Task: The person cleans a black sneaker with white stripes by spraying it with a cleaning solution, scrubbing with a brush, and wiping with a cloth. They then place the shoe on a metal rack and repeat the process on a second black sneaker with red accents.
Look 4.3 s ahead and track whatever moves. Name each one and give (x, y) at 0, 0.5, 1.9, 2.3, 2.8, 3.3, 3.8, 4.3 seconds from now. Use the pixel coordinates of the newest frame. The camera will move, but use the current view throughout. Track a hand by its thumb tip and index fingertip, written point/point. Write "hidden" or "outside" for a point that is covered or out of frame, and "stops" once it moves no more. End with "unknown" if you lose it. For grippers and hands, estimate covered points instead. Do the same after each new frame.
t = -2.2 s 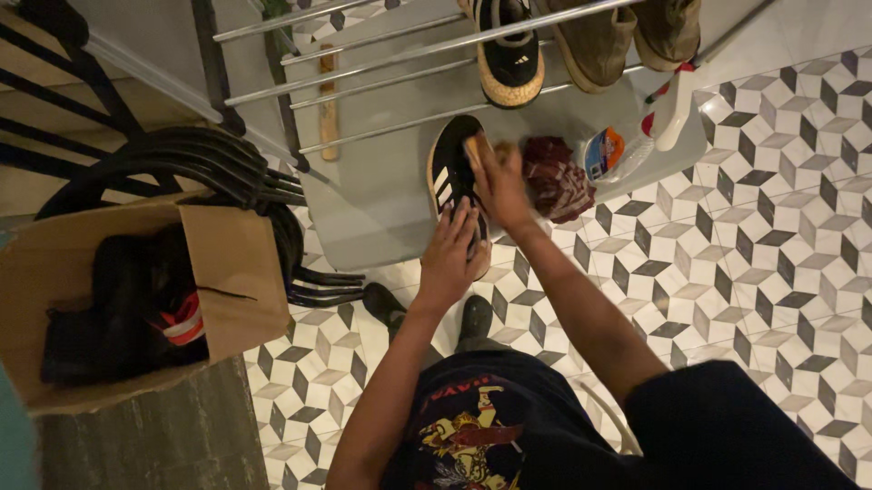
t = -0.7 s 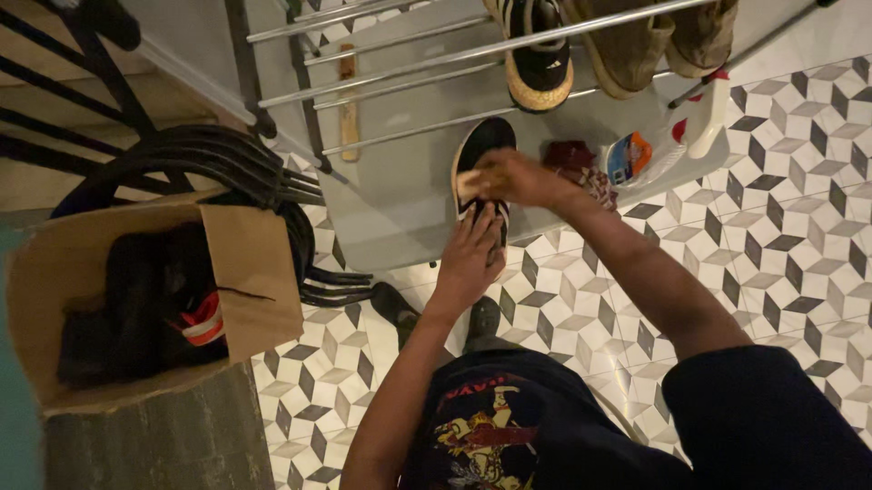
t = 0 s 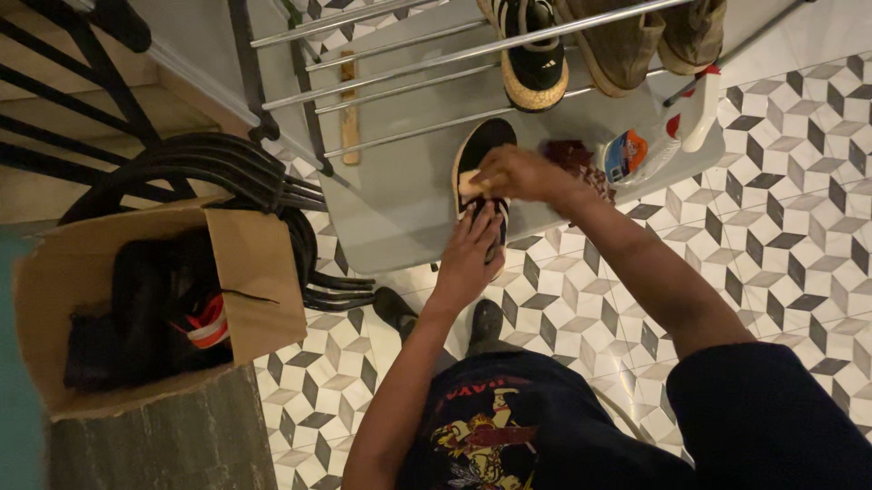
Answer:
small wooden scrub brush: (477, 181) (477, 165) (507, 145) (513, 143) (514, 157) (505, 166) stops
right hand: (486, 193)/(475, 179) (481, 184)/(476, 163) (503, 164)/(506, 141) (508, 158)/(515, 138) (510, 172)/(522, 147) (506, 177)/(515, 155) (497, 191)/(499, 168) (498, 187)/(502, 165)

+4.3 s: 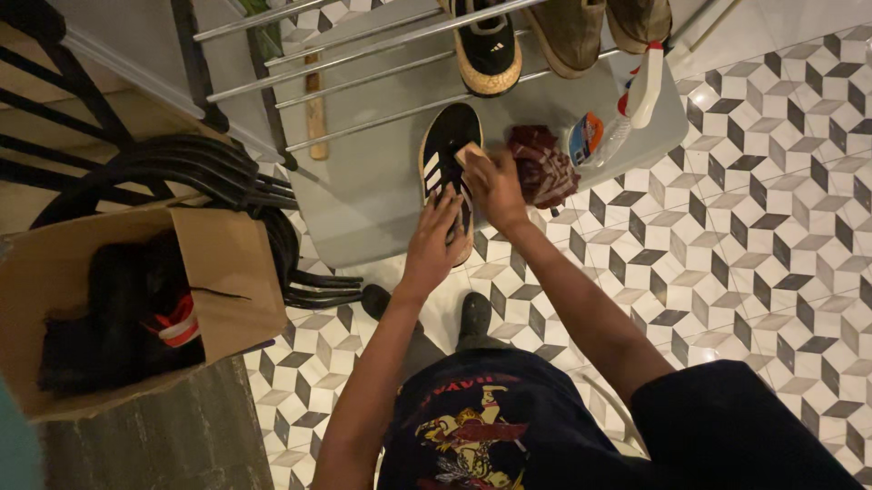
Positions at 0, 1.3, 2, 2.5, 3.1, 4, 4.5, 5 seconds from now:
black sneaker with white stripes: (447, 177) (448, 175) (439, 176) (424, 173) (427, 172) (449, 172) (437, 164) (429, 173)
small wooden scrub brush: (471, 159) (472, 171) (473, 198) (458, 204) (433, 144) (464, 238) (471, 253) (484, 223)
left hand: (461, 232)/(458, 197) (462, 228)/(459, 195) (466, 229)/(454, 192) (433, 221)/(414, 189) (431, 225)/(416, 202) (439, 217)/(424, 186) (458, 206)/(443, 176) (460, 238)/(451, 209)
right hand: (468, 176)/(469, 153) (471, 188)/(470, 163) (476, 202)/(478, 181) (459, 217)/(461, 195) (444, 168)/(430, 143) (463, 253)/(465, 224) (470, 257)/(476, 235) (484, 229)/(491, 207)

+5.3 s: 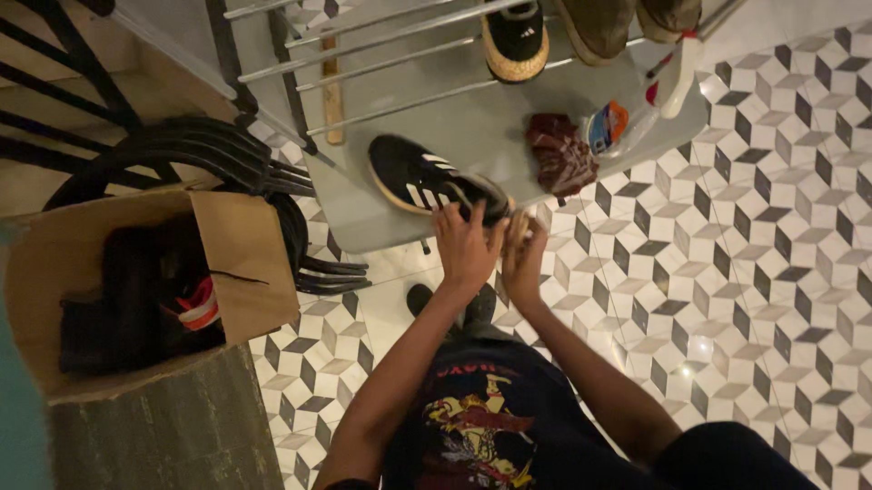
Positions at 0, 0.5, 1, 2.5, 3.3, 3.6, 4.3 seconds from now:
small wooden scrub brush: (516, 231) (504, 211) (439, 220) (408, 222) (456, 223) (465, 182) (460, 206)
left hand: (499, 227)/(481, 204) (439, 243)/(427, 182) (431, 241)/(403, 184) (419, 255)/(362, 208) (431, 248)/(395, 197) stops
right hand: (510, 234)/(527, 214) (489, 214)/(514, 197) (443, 237)/(438, 220) (410, 241)/(403, 219) (445, 229)/(456, 206) (454, 187)/(474, 169) (456, 210)/(472, 192)

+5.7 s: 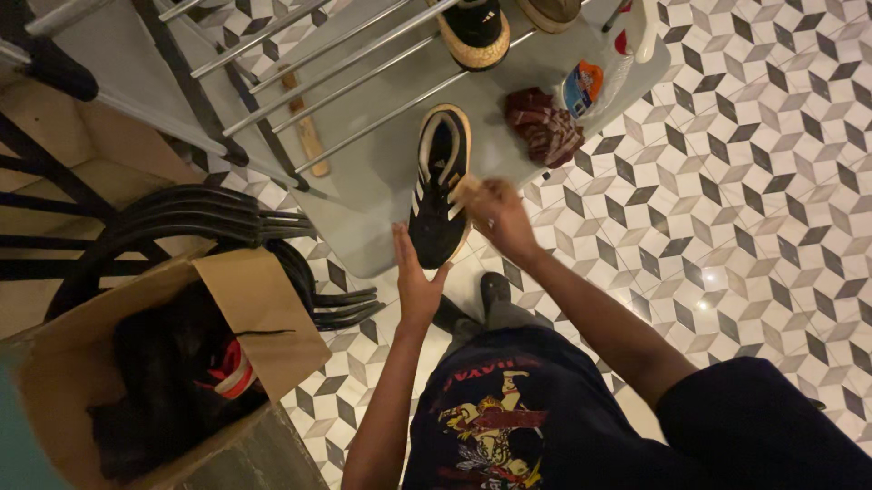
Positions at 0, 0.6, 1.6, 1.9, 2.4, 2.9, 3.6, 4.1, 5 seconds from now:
black sneaker with white stripes: (440, 186) (441, 190) (437, 187) (441, 185) (457, 187) (457, 187) (457, 187) (457, 187) (463, 176)
small wooden scrub brush: (467, 191) (480, 181) (440, 246) (465, 242) (533, 184) (612, 160) (594, 121) (600, 114) (619, 90)
maroon patterned cloth: (544, 127) (544, 127) (544, 127) (544, 127) (544, 127) (544, 127) (544, 127) (544, 127) (543, 154)
left hand: (450, 262)/(400, 224) (455, 263)/(403, 227) (458, 260)/(386, 231) (458, 262)/(394, 231) (496, 239)/(457, 209) (610, 184)/(591, 139) (617, 178)/(602, 125) (617, 180)/(599, 129) (489, 217)/(446, 189)
right hand: (470, 213)/(460, 199) (479, 198)/(481, 174) (450, 257)/(430, 240) (475, 259)/(457, 237) (557, 177)/(546, 172) (650, 154)/(635, 147) (637, 112)/(637, 109) (649, 114)/(649, 105) (542, 189)/(540, 155)

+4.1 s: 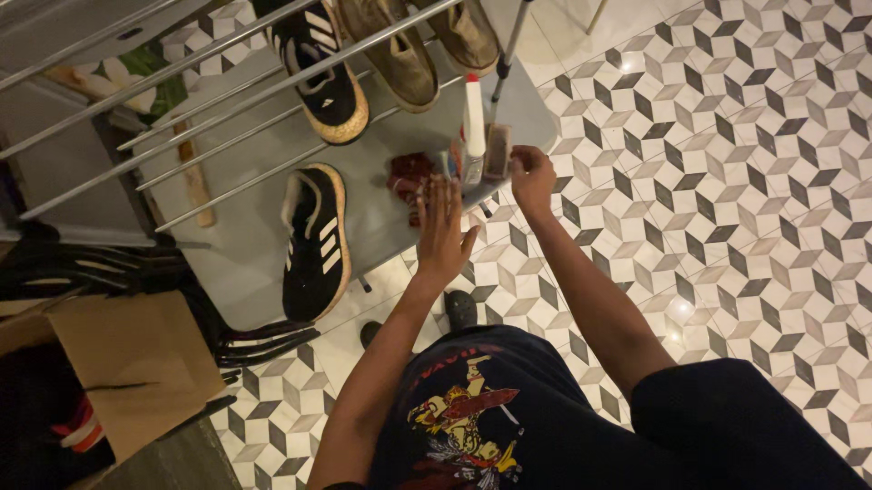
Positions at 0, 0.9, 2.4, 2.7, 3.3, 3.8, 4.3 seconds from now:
black sneaker with white stripes: (315, 242) (318, 232) (310, 219) (308, 215) stops
small wooden scrub brush: (497, 151) (511, 128) stops
maroon patterned cloth: (416, 184) (415, 201) (324, 231) (322, 241) (322, 222) (326, 259) (321, 234)
left hand: (480, 226)/(451, 180) (350, 271)/(296, 247) (344, 282)/(282, 239) (343, 279)/(283, 236) (347, 280)/(285, 236) (345, 279)/(283, 233) (343, 278)/(279, 231)
right hand: (517, 159)/(516, 149) (417, 235)/(408, 204) (328, 253)/(310, 225) (332, 259)/(315, 238) (331, 244)/(313, 224) (328, 265)/(308, 256) (331, 250)/(309, 228)

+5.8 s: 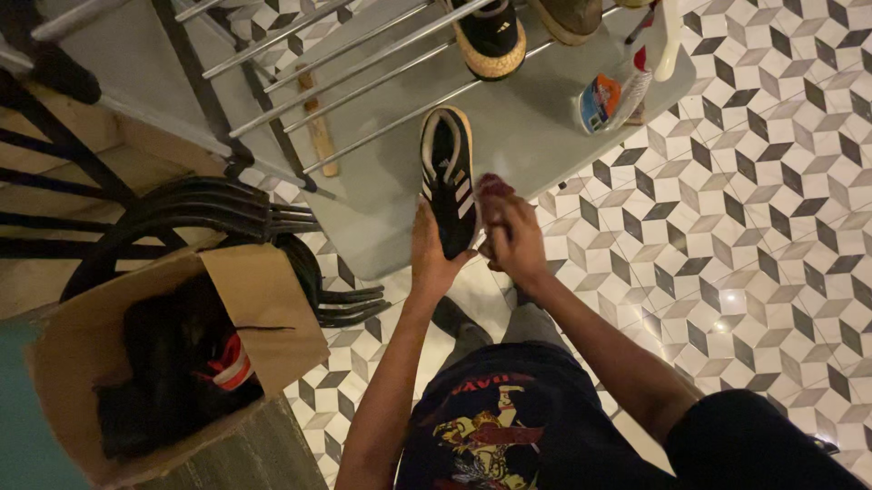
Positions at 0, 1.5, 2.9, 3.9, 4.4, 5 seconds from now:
maroon patterned cloth: (495, 199) (455, 202) (460, 244) (455, 207) (460, 187) (465, 167)
left hand: (474, 252)/(424, 201) (475, 252)/(418, 202) (469, 262)/(419, 224) (474, 263)/(420, 225) (480, 261)/(424, 224) (485, 246)/(431, 229)
right hand: (501, 227)/(494, 198) (468, 223)/(452, 195) (474, 272)/(458, 254) (469, 233)/(453, 201) (469, 214)/(458, 178) (472, 199)/(464, 161)

